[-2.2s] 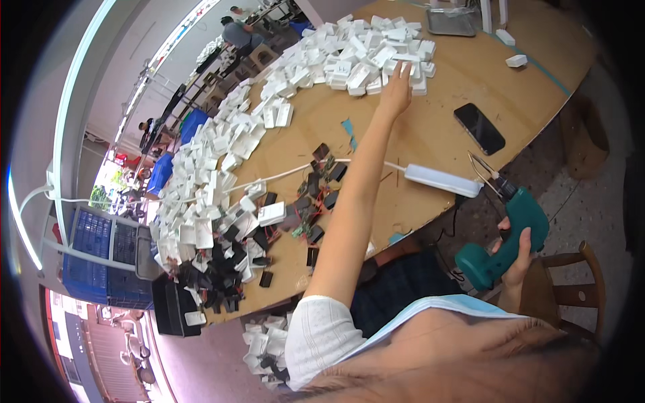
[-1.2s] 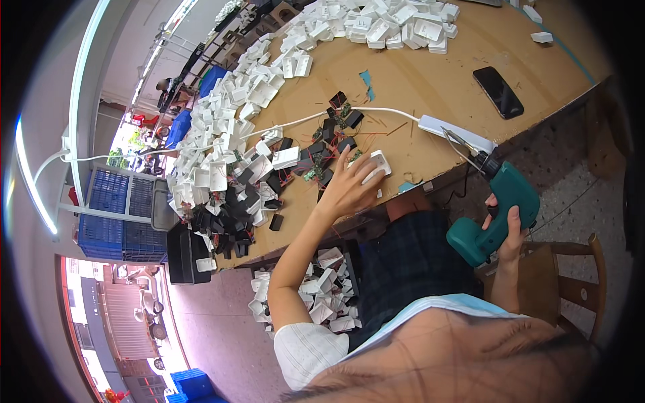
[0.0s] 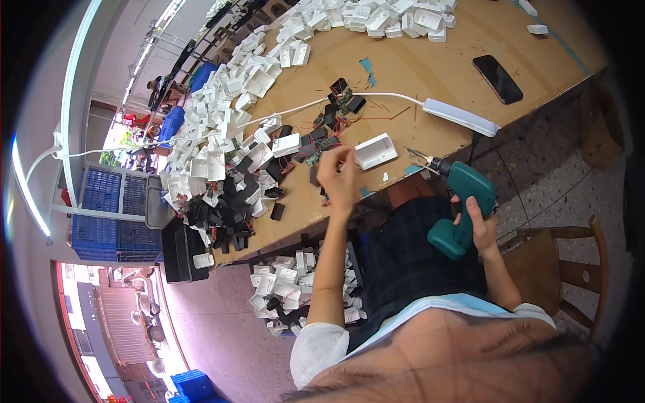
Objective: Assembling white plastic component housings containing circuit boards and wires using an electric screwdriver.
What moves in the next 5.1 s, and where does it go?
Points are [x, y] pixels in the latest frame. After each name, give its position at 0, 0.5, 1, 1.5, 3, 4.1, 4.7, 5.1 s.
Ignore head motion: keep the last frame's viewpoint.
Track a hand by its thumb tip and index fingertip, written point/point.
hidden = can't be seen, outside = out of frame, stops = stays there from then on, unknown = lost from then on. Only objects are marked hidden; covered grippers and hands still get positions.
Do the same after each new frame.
green soldering gun: [469, 191] [441, 186] [431, 182] [428, 181] [449, 189] [436, 188] [447, 178] [424, 178]
thin red wire: [357, 149] hidden hidden hidden hidden hidden [378, 153] [397, 179]
left hand: [350, 149]/[346, 149] [384, 155]/[379, 155] [384, 155]/[377, 155] [384, 155]/[378, 155] [384, 154]/[379, 154] [384, 154]/[377, 154] [386, 157]/[379, 156] [395, 178]/[390, 173]
right hand: [470, 196]/[459, 187] [436, 193]/[437, 189] [425, 189]/[430, 183] [423, 187]/[428, 182] [442, 199]/[447, 197] [432, 197]/[439, 192] [430, 191]/[434, 177] [405, 185]/[420, 172]

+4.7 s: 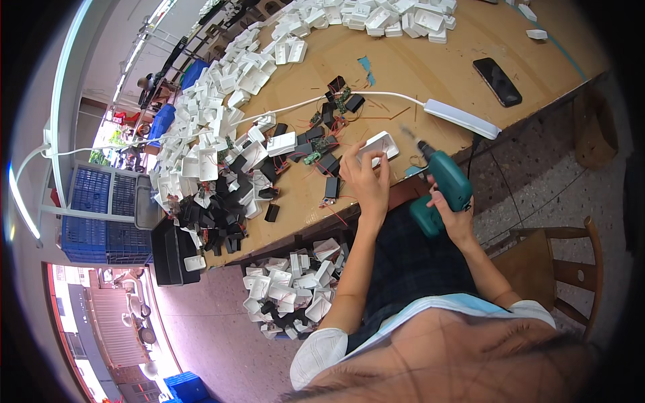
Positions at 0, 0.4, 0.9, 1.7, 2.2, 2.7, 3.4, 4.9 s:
green soldering gun: [446, 179] [423, 179] [431, 176] [437, 185] [430, 178] [431, 178] [436, 175] [496, 177]
white plastic housing: [378, 148] [375, 149] [375, 149] [377, 146] [377, 146] [377, 145] [378, 145] [325, 131]
thin red wire: [375, 154] [395, 180] [400, 180] hidden hidden hidden hidden hidden
left hand: [384, 158]/[377, 157] [392, 180]/[388, 175] [389, 177]/[386, 175] [384, 154]/[379, 155] [384, 152]/[379, 154] unknown
right hand: [429, 192]/[433, 179] [404, 186]/[419, 174] [411, 182]/[420, 174] [431, 196]/[436, 182] [427, 187]/[430, 176] [426, 185]/[429, 180] [432, 180]/[429, 186] [498, 188]/[484, 175]

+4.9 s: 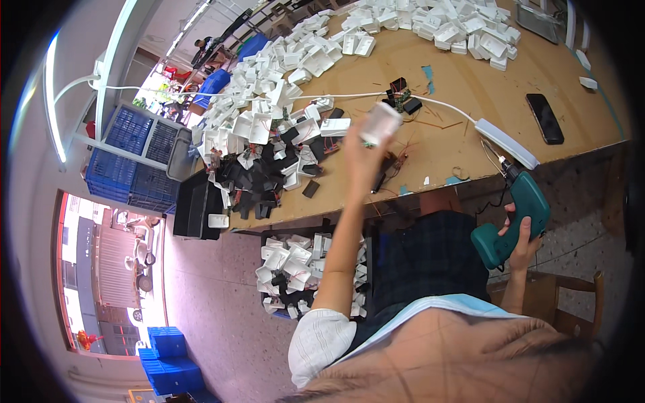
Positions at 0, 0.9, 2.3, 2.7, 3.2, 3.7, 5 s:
green soldering gun: [526, 205] [547, 202] [532, 218] [538, 217] [527, 214] [502, 213] [473, 191]
white plastic housing: hidden [446, 33] [427, 153] stops
thin red wire: hidden hidden hidden hidden [332, 78] [413, 154] hidden
left hand: [385, 134]/[364, 118] [453, 47]/[447, 36] [394, 93]/[384, 94] [387, 88]/[380, 89] [331, 78]/[331, 78] [406, 154]/[406, 152] [429, 156]/[424, 155]
right hand: [526, 215]/[516, 200] [549, 213]/[533, 201] [531, 235]/[519, 214] [535, 233]/[523, 212] [529, 229]/[512, 213] [502, 221]/[491, 208] [467, 197]/[470, 191]

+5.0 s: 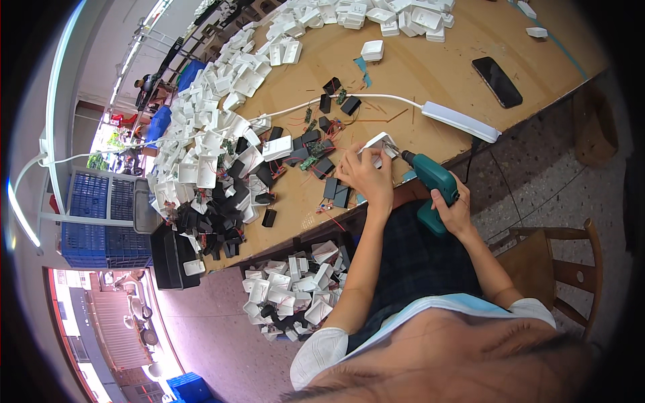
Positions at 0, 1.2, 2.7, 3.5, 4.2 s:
green soldering gun: [435, 180] [437, 179] [465, 188] [450, 186] [436, 177]
left hand: [382, 153]/[376, 154] [382, 153]/[378, 154] [365, 154]/[346, 150] [385, 155]/[381, 155] [386, 154]/[381, 153]
right hand: [431, 188]/[433, 180] [435, 183]/[433, 180] [464, 196]/[455, 186] [448, 192]/[445, 183] [433, 182]/[432, 177]

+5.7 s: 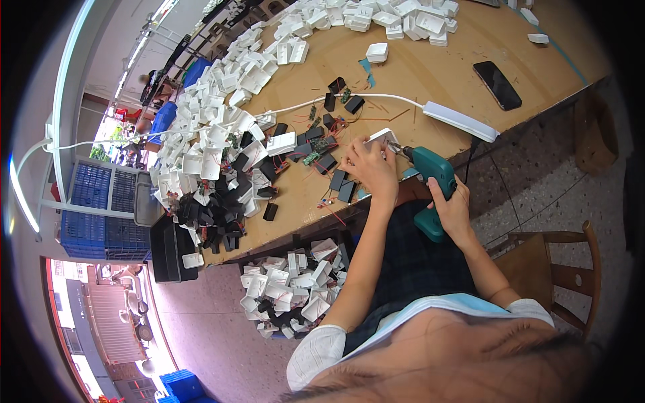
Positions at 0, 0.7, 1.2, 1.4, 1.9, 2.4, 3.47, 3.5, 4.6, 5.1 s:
green soldering gun: [433, 175] [454, 180] [492, 192] [498, 190] [494, 179] [500, 173] [495, 184] [495, 183] [485, 189] [479, 190]
white plastic housing: [381, 142] [384, 142] [383, 144] [376, 140] [165, 137] hidden hidden hidden hidden hidden
white plastic housing: [376, 52] [376, 52] [376, 52] [376, 52] [376, 52] [381, 51] [380, 139] stops
left hand: [386, 149]/[380, 147] [387, 149]/[381, 147] [389, 154]/[372, 138] [378, 154]/[358, 131] [181, 128]/[163, 139] [375, 51]/[396, 44] [365, 98]/[357, 88] [360, 92]/[351, 85] [305, 172]/[304, 159] [328, 174]/[323, 164]
right hand: [429, 179]/[431, 175] [452, 187]/[447, 181] [494, 207]/[487, 184] [499, 205]/[491, 182] [499, 194]/[489, 172] [501, 188]/[494, 168] [497, 198]/[487, 177] [497, 198]/[487, 177] [486, 203]/[474, 185] [481, 205]/[470, 183]

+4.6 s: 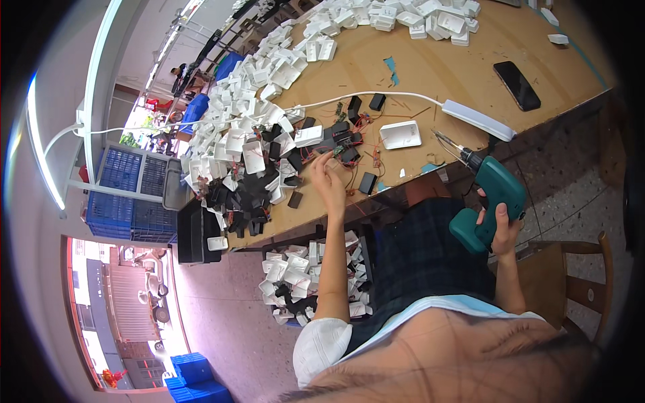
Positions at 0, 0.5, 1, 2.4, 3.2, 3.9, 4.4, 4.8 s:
green soldering gun: [499, 188] [494, 189] [495, 186] [496, 186] [495, 187] [466, 190] [451, 181] [449, 176]
left hand: [330, 164]/[330, 153] [352, 167]/[347, 158] [347, 160]/[346, 151] [358, 163]/[362, 152] [367, 168]/[366, 163] [401, 145]/[398, 142] stops
right hand: [499, 202]/[489, 184] [495, 204]/[486, 182] [496, 200]/[488, 181] [498, 200]/[488, 180] [497, 201]/[487, 182] [463, 199]/[464, 188] [448, 187]/[452, 184] [446, 181]/[450, 177]

